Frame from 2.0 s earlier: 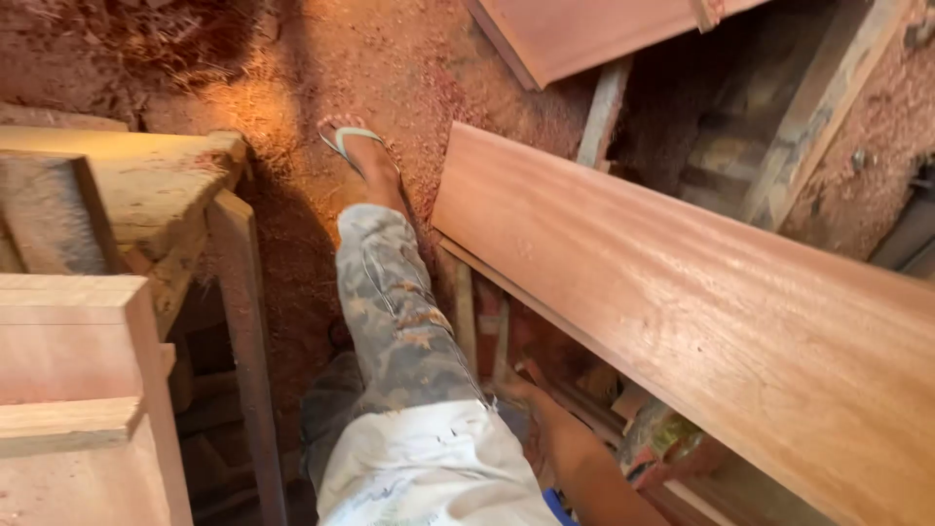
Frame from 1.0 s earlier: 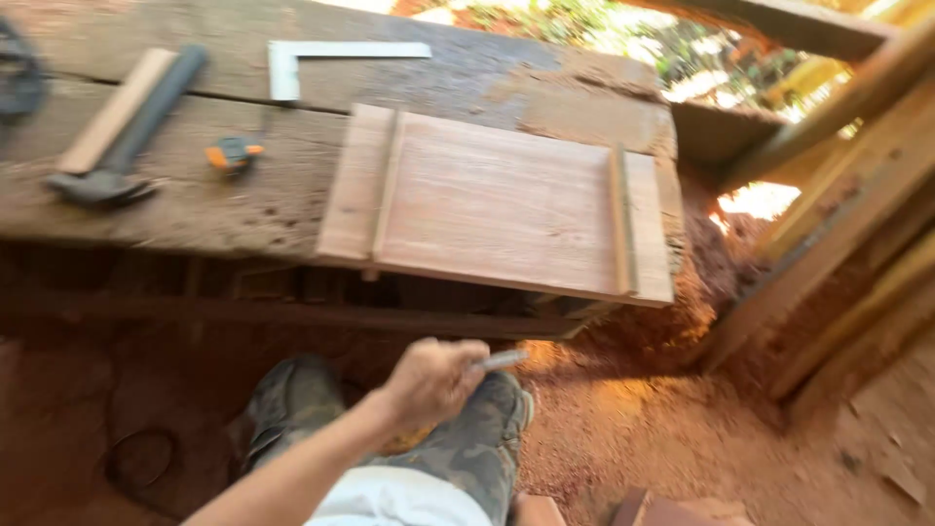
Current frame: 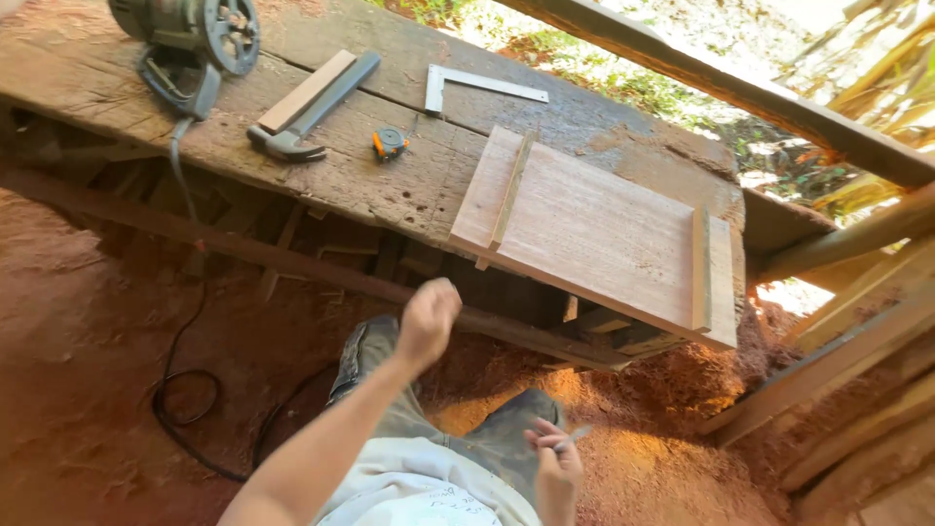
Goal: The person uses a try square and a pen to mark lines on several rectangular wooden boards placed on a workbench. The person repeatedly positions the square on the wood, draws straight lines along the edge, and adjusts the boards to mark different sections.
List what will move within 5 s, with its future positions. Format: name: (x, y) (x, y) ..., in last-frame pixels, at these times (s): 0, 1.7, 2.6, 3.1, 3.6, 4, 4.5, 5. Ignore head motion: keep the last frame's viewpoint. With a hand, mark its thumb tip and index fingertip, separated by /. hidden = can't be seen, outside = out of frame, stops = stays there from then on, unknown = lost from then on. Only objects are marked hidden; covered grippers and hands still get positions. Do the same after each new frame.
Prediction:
metal try square: (450, 76) (450, 76) (450, 76) (450, 76) (586, 207) (723, 339) (698, 343) (717, 328)
pen with black cap: (571, 438) hidden hidden hidden (550, 449) (538, 427) (529, 435) (528, 435)
left hand: (464, 305)/(458, 312) (398, 469)/(395, 465) (413, 175)/(406, 175) (427, 108)/(380, 84) (479, 114)/(469, 94) (691, 326)/(691, 324) (669, 336)/(672, 326) (684, 323)/(687, 317)
right hand: (529, 440)/(523, 433) (530, 521)/(532, 504) unknown

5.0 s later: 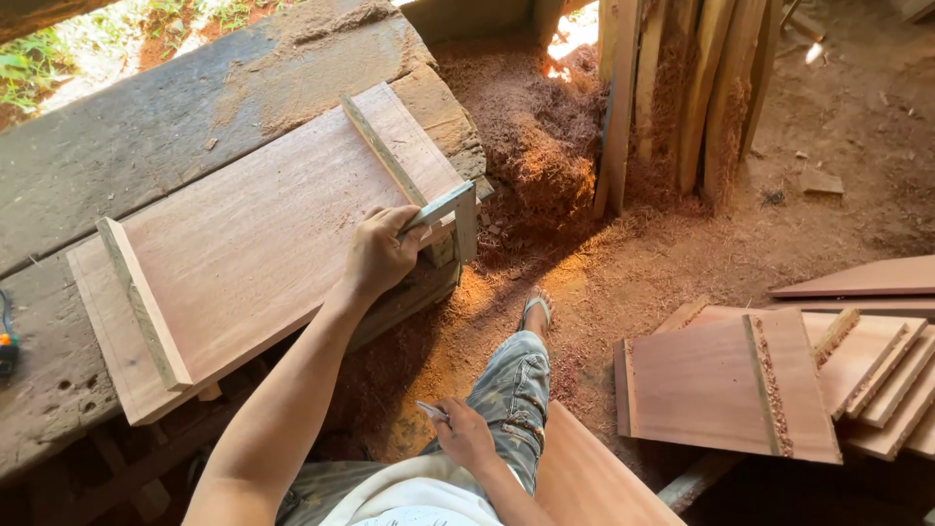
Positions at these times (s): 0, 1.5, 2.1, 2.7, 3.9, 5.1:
metal try square: (460, 200) (516, 363) (479, 341) (478, 322) (458, 201) (466, 338)
pen with black cap: (434, 412) (551, 392) (542, 381) (515, 369) (507, 347) (518, 325)
left hand: (426, 229)/(424, 220) (458, 396)/(472, 382) (441, 368)/(448, 355) (433, 363)/(433, 345) (433, 222)/(429, 224) (460, 295)/(469, 300)
right hand: (438, 419)/(436, 409) (525, 381)/(520, 373) (517, 377)/(515, 362) (491, 366)/(485, 352) (494, 344)/(488, 335) (513, 345)/(548, 298)

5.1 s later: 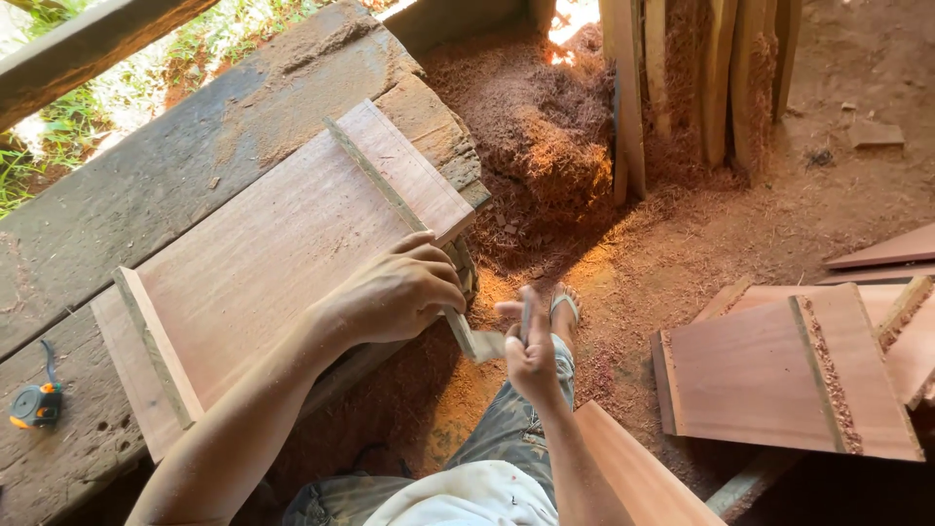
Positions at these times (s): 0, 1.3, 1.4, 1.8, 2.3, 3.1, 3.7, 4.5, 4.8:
metal try square: (470, 342) (491, 168) (495, 172) (493, 169) (491, 165) (483, 159) (503, 182) (513, 173) (510, 175)
pen with black cap: (526, 319) (495, 333) (489, 345) (476, 350) (487, 340) (495, 348) (497, 284) (525, 264) (530, 263)
left hand: (446, 307)/(457, 310) (460, 203)/(458, 198) (461, 204)/(458, 200) (461, 201)/(454, 199) (460, 195)/(453, 192) (461, 189)/(452, 184) (479, 215)/(463, 213) (500, 202)/(488, 199) (494, 203)/(482, 195)
right hand: (523, 339)/(553, 286) (470, 332)/(488, 314) (469, 342)/(482, 327) (467, 349)/(472, 340) (468, 336)/(476, 326) (483, 334)/(473, 329) (504, 279)/(501, 259) (511, 256)/(511, 249) (515, 255)/(513, 247)

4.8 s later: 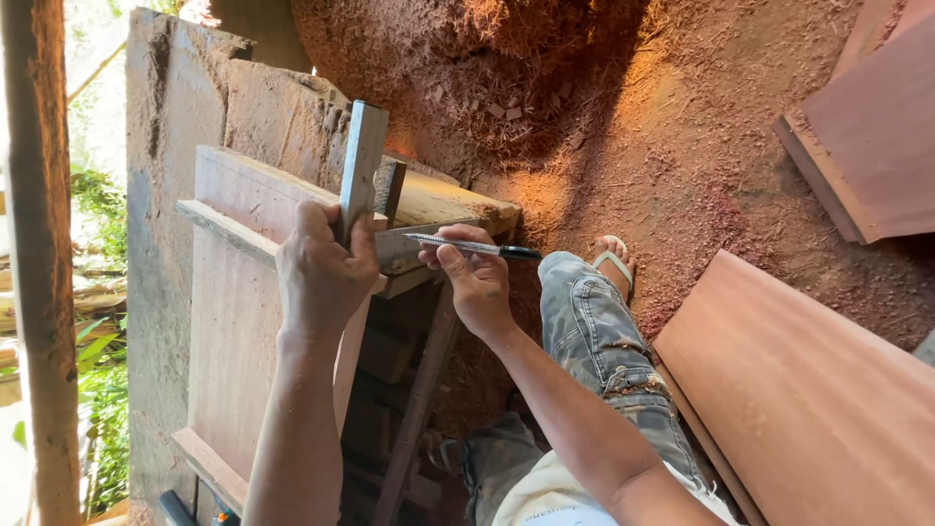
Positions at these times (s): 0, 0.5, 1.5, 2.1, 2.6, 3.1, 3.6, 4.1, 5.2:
metal try square: (362, 161) (358, 159) (352, 166) (355, 166) (355, 169) (356, 170) (354, 172) (354, 173) outside
pen with black cap: (473, 245) (473, 244) (456, 243) (454, 243) (450, 247) (449, 249) (450, 249) (448, 251) outside
left hand: (365, 217)/(340, 220) (362, 216)/(336, 202) (362, 218)/(348, 221) (364, 225)/(350, 224) (364, 227)/(349, 227) (366, 225)/(350, 227) (365, 227)/(347, 229) (366, 230)/(349, 233) outside
right hand: (445, 251)/(441, 236) (446, 249)/(442, 234) (426, 250)/(423, 234) (422, 251)/(421, 235) (417, 255)/(416, 239) (416, 257)/(413, 243) (416, 257)/(413, 244) (414, 261)/(413, 246) outside

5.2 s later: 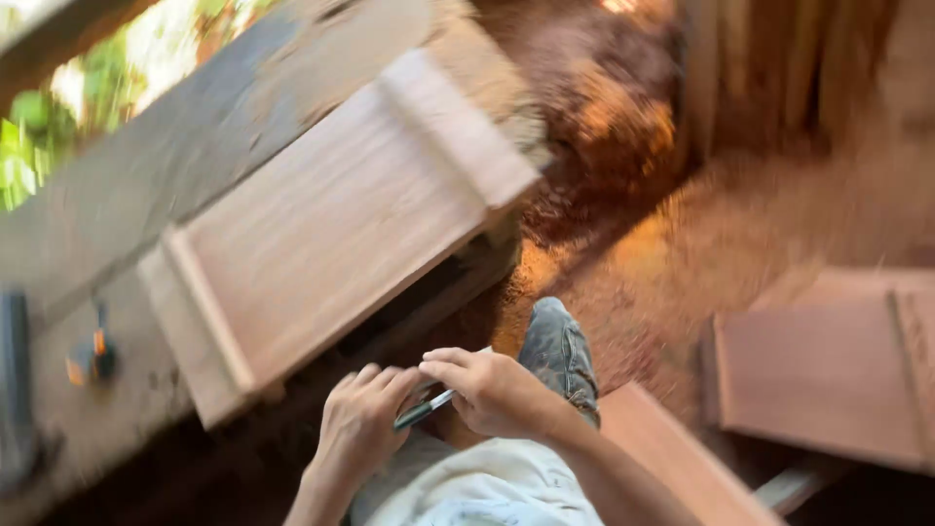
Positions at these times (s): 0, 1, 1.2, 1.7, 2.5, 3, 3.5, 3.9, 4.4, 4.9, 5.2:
metal try square: (428, 389) (229, 425) (225, 420) (242, 409) (246, 409) (285, 438) (256, 424) (242, 380) (230, 402) stops
pen with black cap: (428, 406) (250, 420) (246, 407) (254, 398) (257, 397) (305, 442) (279, 406) (259, 367) (235, 388) stops
left hand: (399, 397)/(415, 367) (267, 447)/(266, 427) (237, 440)/(261, 417) (219, 426)/(279, 396) (225, 430)/(287, 399) (286, 428)/(307, 413) (236, 424)/(262, 412) (265, 413)/(290, 383) (194, 422)/(279, 391) (198, 410)/(283, 383) (196, 412)/(279, 391)
right hand: (448, 391)/(420, 373) (249, 415)/(231, 404) (242, 404)/(227, 393) (254, 399)/(242, 388) (257, 406)/(251, 386) (303, 443)/(293, 435) (285, 410)/(271, 398) (260, 375)/(260, 361) (239, 394)/(228, 381) stops

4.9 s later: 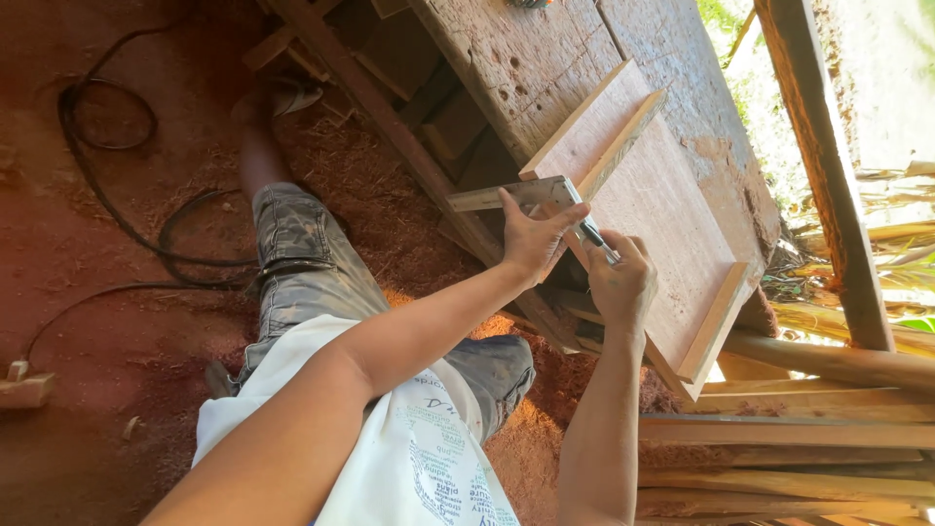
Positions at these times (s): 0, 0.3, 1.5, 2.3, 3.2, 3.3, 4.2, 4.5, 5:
pen with black cap: (596, 238) (596, 239) (593, 245) (600, 252) (609, 257) (603, 256) (620, 264) (614, 264) (531, 242)
left hand: (582, 208)/(503, 195) (582, 207)/(497, 192) (577, 212)/(509, 180) (575, 209)/(514, 181) (578, 207)/(512, 179) (574, 208)/(515, 180) (580, 211)/(516, 184) (579, 213)/(518, 184) (563, 233)/(545, 190)
right hand: (592, 243)/(600, 234) (591, 244)/(599, 235) (586, 248)/(597, 237) (590, 255)/(601, 242) (594, 259)/(605, 242) (594, 260)/(605, 243) (597, 261)/(605, 250) (602, 264)/(610, 252) (531, 243)/(525, 221)

